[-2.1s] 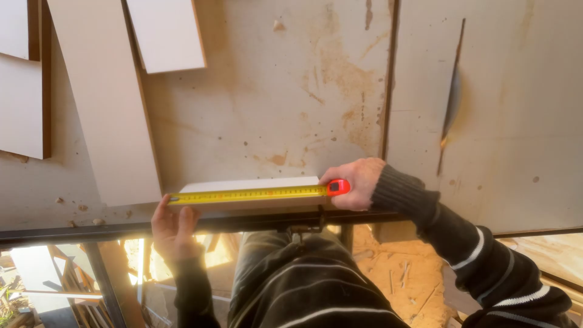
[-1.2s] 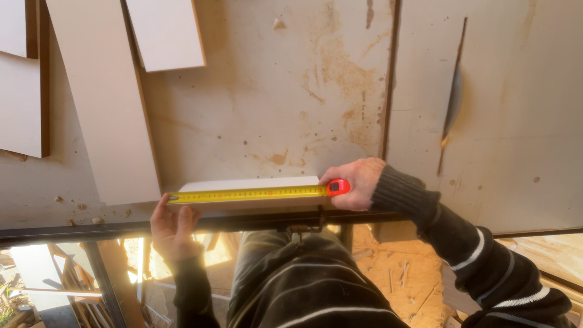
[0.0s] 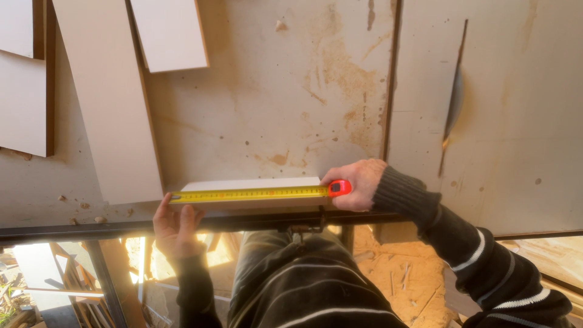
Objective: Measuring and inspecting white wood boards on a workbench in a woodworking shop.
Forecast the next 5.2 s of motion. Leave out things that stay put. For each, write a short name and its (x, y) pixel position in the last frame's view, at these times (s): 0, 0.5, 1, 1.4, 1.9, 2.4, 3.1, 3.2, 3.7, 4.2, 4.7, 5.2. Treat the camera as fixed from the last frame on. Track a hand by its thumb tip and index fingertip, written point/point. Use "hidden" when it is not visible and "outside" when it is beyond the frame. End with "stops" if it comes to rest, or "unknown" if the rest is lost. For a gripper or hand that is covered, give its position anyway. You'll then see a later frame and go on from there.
red tape measure: (340, 188) (341, 187) (340, 187) (340, 186) (340, 185) (339, 186) (338, 186) (338, 186) (339, 187) (338, 186) (306, 151) (257, 85)
short white board: (250, 190) (251, 189) (251, 189) (251, 188) (251, 187) (250, 187) (250, 188) (250, 188) (252, 189) (249, 188) (251, 208) (267, 203)
left hand: (187, 208)/(170, 195) (189, 208)/(172, 195) (189, 209)/(173, 195) (189, 208)/(173, 196) (188, 207)/(173, 195) (186, 208)/(176, 198) (186, 210)/(174, 199) (184, 210)/(173, 200) (188, 209)/(176, 199) (187, 210)/(175, 200) (195, 224)/(152, 221) (259, 213)/(256, 214)
right hand: (338, 201)/(326, 184) (339, 200)/(328, 184) (339, 200)/(327, 186) (338, 198)/(327, 182) (338, 198)/(326, 181) (337, 198)/(325, 181) (338, 198)/(325, 181) (337, 199)/(325, 182) (338, 199)/(327, 182) (337, 197)/(325, 180) (305, 156)/(297, 109) (292, 225)/(281, 185)

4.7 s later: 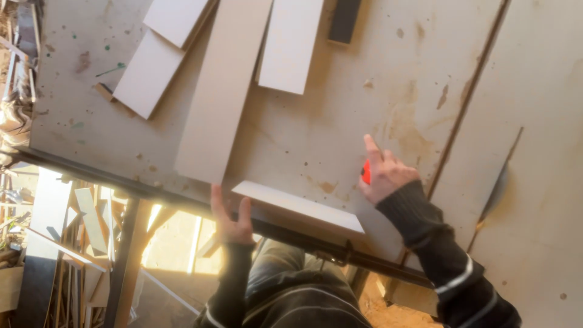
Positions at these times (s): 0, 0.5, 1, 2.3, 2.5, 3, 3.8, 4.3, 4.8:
red tape measure: (366, 172) (341, 105) stops
short white board: (297, 207) (316, 204) (453, 238) (434, 220) (437, 216) (436, 214) (427, 208) (429, 200) (431, 197)
left hand: (247, 201)/(213, 184) (310, 208)/(308, 207) (411, 221)/(428, 211) (387, 235)/(415, 197) (387, 233)/(417, 196) (397, 234)/(424, 200) (398, 234)/(422, 200) (395, 236)/(423, 201) (400, 236)/(426, 200)
right hand: (362, 177)/(371, 135) (339, 225)/(346, 185) (444, 230)/(446, 212) (426, 205)/(440, 200) (428, 206)/(443, 201) (428, 204)/(439, 199) (427, 205)/(437, 198) (429, 206)/(437, 200) (426, 204)/(433, 202)

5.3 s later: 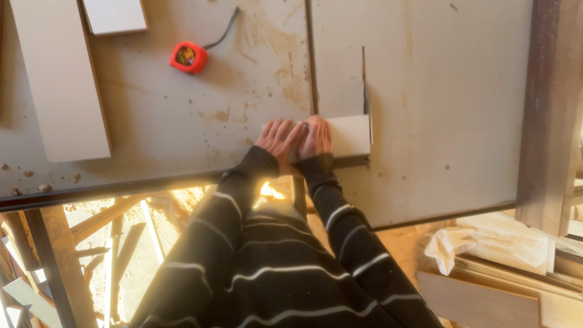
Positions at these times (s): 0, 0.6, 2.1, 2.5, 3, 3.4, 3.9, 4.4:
short white board: (319, 138) (329, 143) (200, 158) (218, 16) outside stops
short white board: (115, 15) (115, 15) (115, 15) (115, 15) outside (132, 49) (229, 134) (260, 144)
left hand: (299, 172)/(299, 121) (305, 154)/(296, 145) (195, 198)/(191, 191) (118, 66)/(140, 87) (116, 51)/(124, 66) (129, 106)/(141, 102) (199, 214)/(206, 184) (194, 158)/(200, 146)
right hand: (304, 127)/(307, 121) (366, 139)/(365, 138) (236, 213)/(238, 200) (232, 73)/(228, 73) (213, 31)/(211, 29) (201, 111)/(190, 109) (250, 143)/(244, 132) (309, 174)/(322, 148)

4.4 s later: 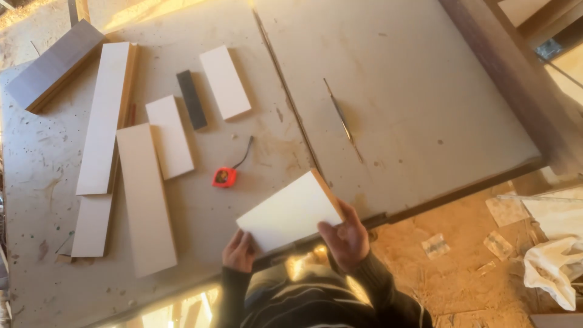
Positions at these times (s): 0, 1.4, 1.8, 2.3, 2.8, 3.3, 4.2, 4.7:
short white board: (290, 211) (332, 190) (346, 212) (340, 193) (332, 191) (330, 184) (336, 188) (335, 181)
left hand: (246, 237)/(249, 226) (264, 211)/(267, 208) (306, 223)/(304, 188) (294, 192)/(296, 176) (295, 206)/(290, 188) (293, 211)/(289, 184) (315, 217)/(307, 186) (319, 214)/(305, 177)
right hand: (325, 226)/(330, 202) (381, 195)/(411, 178) (385, 213)/(378, 207) (386, 197)/(388, 195) (375, 194)/(383, 184) (302, 188)/(304, 174) (310, 193)/(311, 178) (309, 182)/(309, 169)

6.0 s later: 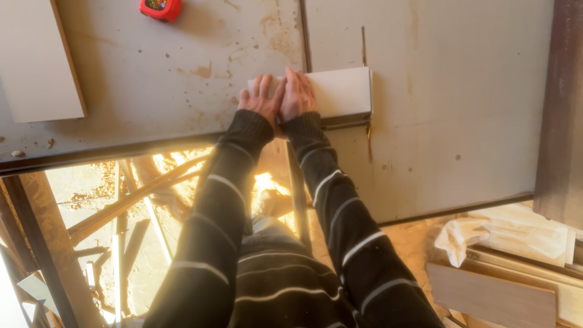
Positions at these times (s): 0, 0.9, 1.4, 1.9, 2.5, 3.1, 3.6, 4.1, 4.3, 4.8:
short white board: (314, 94) (271, 162) outside outside stops
short white board: outside outside outside outside outside (129, 87) (159, 173) (199, 168) (179, 135) (234, 158)
left hand: (289, 138)/(281, 78) (238, 175)/(230, 161) (74, 66)/(80, 70) (56, 39)/outside (60, 1)/outside outside/(50, 68) outside/(89, 167) (140, 198)/(182, 209) (188, 218)/(196, 239) (119, 137)/(133, 119)
right hand: (285, 86)/(291, 68) (254, 192)/(280, 180) (149, 45)/(154, 54) (136, 60)/(134, 65) (131, 112)/(131, 115) (12, 133)/outside (35, 211)/(31, 176) (125, 214)/(137, 201) (156, 168)/(168, 149) (191, 102)/(198, 108)

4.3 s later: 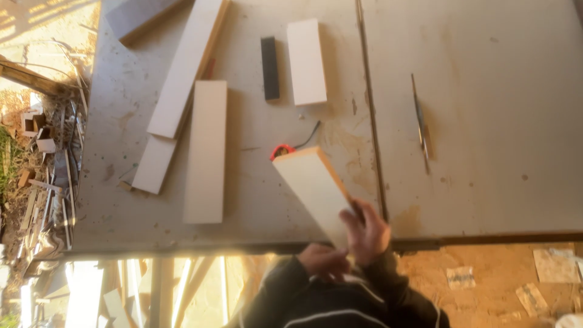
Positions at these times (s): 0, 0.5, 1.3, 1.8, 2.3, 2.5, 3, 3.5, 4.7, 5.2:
short white board: (317, 193) (354, 192) (372, 179) (379, 170) (389, 158) (394, 157) (396, 154) (392, 157) (383, 153) (369, 198)
left hand: (344, 250)/(345, 269) (303, 194)/(307, 183) (325, 186)/(327, 164) (328, 180)/(330, 157) (353, 198)/(355, 151) (359, 192)/(359, 148) (364, 191)/(360, 146) (358, 197)/(357, 151) (357, 191)/(358, 139) (352, 193)/(346, 186)
right hand: (345, 212)/(349, 201) (357, 173)/(356, 177) (354, 169)/(372, 167) (356, 167)/(366, 153) (361, 157)/(367, 141) (362, 155)/(370, 139) (365, 150)/(371, 139) (364, 151)/(368, 141) (361, 142)/(364, 133) (359, 202)/(370, 195)

